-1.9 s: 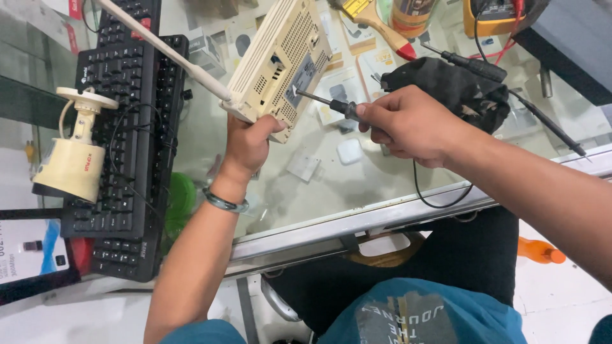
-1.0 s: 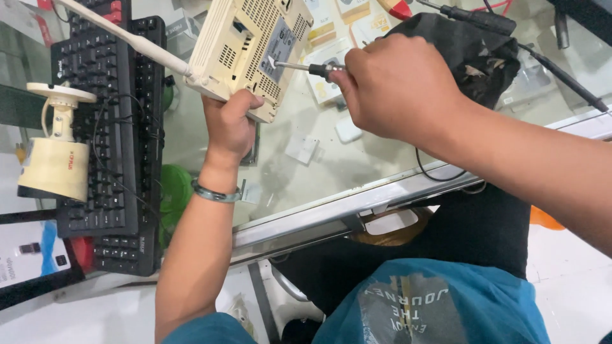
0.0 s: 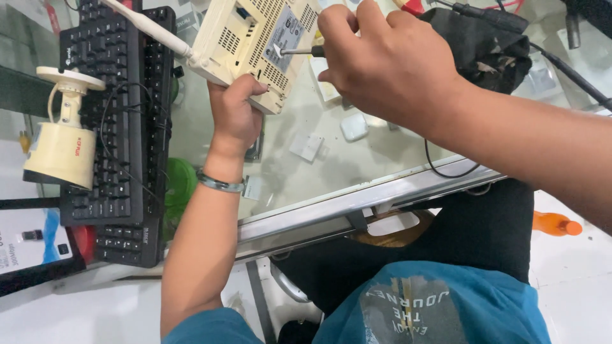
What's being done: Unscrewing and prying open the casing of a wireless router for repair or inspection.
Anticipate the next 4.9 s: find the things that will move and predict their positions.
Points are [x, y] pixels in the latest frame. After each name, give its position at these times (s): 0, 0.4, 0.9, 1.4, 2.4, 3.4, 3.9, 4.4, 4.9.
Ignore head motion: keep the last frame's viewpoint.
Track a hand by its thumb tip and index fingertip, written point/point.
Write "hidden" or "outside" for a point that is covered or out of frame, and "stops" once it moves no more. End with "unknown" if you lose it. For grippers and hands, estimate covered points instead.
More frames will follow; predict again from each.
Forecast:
cream wireless router with two antennas: [256, 43] [255, 38] [258, 37] [258, 29] [340, 85] stops
large screwdriver with smoky clear handle: [320, 52] [303, 48] [301, 42] [314, 36] hidden [378, 18] [371, 4] [388, 17] [386, 12]
left hand: [261, 84]/[238, 32] [260, 83]/[234, 28] [263, 83]/[240, 32] [263, 81]/[242, 27] [326, 118]/[334, 76] stops
right hand: [322, 67]/[353, 37] [333, 31]/[347, 53] [337, 8]/[336, 11] [340, 21]/[356, 25] [399, 75]/[432, 86] [372, 54]/outside [365, 50]/outside [373, 50]/outside [375, 51]/outside

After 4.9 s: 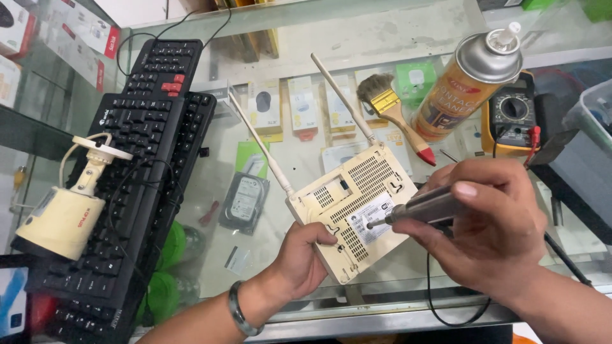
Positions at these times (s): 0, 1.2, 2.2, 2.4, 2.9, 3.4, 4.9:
cream wireless router with two antennas: [354, 212] [355, 208] [357, 204] [349, 196] [348, 195] [345, 193] [324, 173]
large screwdriver with smoky clear handle: [416, 209] [407, 206] [425, 222] [424, 216] [424, 209] [425, 206] [425, 198]
left hand: [334, 238]/[349, 200] [334, 235]/[349, 194] [329, 241]/[341, 199] [325, 235]/[334, 189] [323, 232]/[333, 188] [322, 229]/[331, 186] [309, 216]/[311, 169]
right hand: [398, 224]/[464, 189] [385, 241]/[463, 185] [425, 235]/[494, 222] [456, 229]/[502, 209] [431, 240]/[488, 209] [452, 216]/[482, 212] [449, 209]/[504, 186]

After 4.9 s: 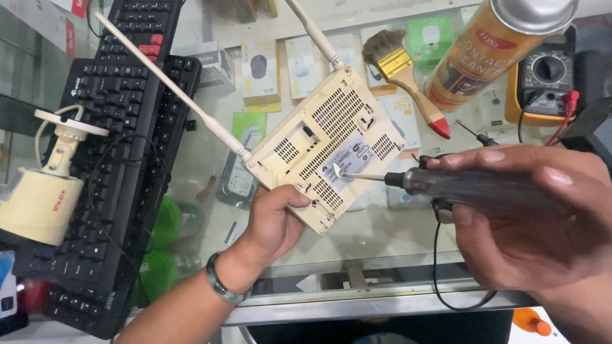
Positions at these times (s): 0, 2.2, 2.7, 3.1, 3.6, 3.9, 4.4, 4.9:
cream wireless router with two antennas: [323, 150] hidden [254, 148] [167, 125] [209, 116] [220, 113] [213, 108] [211, 110]
large screwdriver with smoky clear handle: [442, 185] [419, 207] [467, 191] [542, 200] [347, 216] [346, 175] [342, 186] [342, 186]
right hand: [470, 197]/[553, 176] [397, 230]/[417, 201] [446, 236]/[470, 167] [518, 283]/[523, 300] [337, 291]/[348, 276] [332, 240]/[325, 234] [297, 143]/[286, 136] [334, 111]/[317, 116]

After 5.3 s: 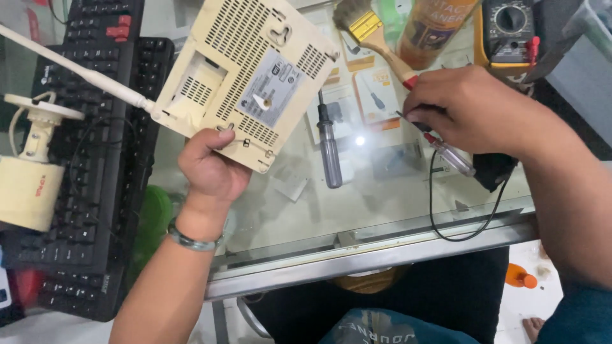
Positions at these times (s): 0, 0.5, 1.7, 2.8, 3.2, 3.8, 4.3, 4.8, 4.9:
cream wireless router with two antennas: [249, 78] [280, 91] [314, 113] [325, 135] [323, 152] [342, 155] [345, 171] [345, 174] [343, 170]
left hand: [228, 130]/[224, 77] [254, 140]/[253, 88] [230, 141]/[310, 89] [317, 257]/[322, 132] [324, 259]/[321, 144] [337, 236]/[300, 122] [359, 224]/[336, 199] [354, 224]/[340, 215] [353, 220]/[340, 198]
right hand: [413, 115]/[409, 114] [376, 124]/[381, 120] [348, 143]/[342, 112] [359, 157]/[330, 147] [363, 170]/[337, 148] [359, 183]/[354, 143] [359, 180]/[358, 180] [361, 173]/[359, 185] [358, 171]/[355, 176]

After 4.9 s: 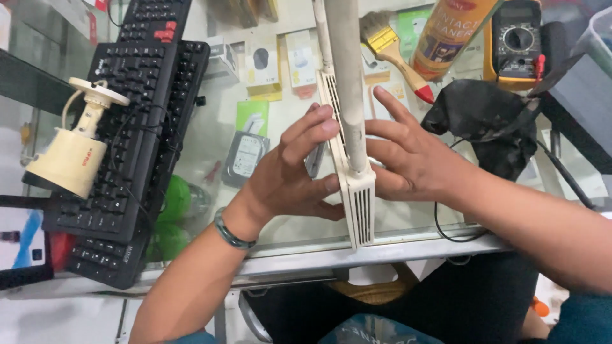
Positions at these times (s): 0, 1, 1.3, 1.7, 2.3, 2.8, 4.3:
cream wireless router with two antennas: [348, 161] [341, 177] [326, 166] [304, 134] [308, 127] [326, 115] [332, 94]
left hand: [355, 210]/[343, 180] [364, 234]/[318, 142] [348, 231]/[305, 103] [300, 210]/[265, 90] [232, 191]/[263, 107] [230, 157]/[263, 111] [246, 124]/[242, 73]
right hand: [362, 165]/[358, 166] [346, 202]/[351, 159] [348, 204]/[349, 134] [362, 227]/[364, 91] [344, 204]/[362, 133] [350, 176]/[413, 74] [361, 161]/[424, 58]

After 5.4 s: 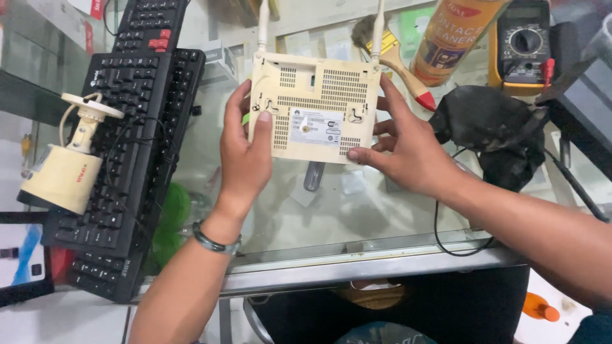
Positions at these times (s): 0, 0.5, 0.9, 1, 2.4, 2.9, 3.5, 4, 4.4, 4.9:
cream wireless router with two antennas: [314, 110] [281, 82] [252, 76] [229, 76] [127, 84] [291, 74] [304, 114] [283, 128] [279, 145] [283, 146]
left hand: [264, 113]/[250, 85] [223, 105]/[214, 78] [209, 107]/[208, 81] [189, 106]/[188, 73] [87, 102]/[71, 72] [238, 109]/[238, 87] [276, 140]/[271, 87] [308, 202]/[280, 109] [302, 217]/[282, 123] [294, 222]/[281, 130]
right hand: [352, 153]/[382, 72] [482, 144]/[482, 136] [473, 162]/[505, 177] [465, 165]/[500, 175] [223, 86]/[218, 86] [307, 163]/[306, 93] [318, 186]/[327, 104] [310, 190]/[303, 125] [298, 210]/[289, 151] [323, 191]/[310, 172]

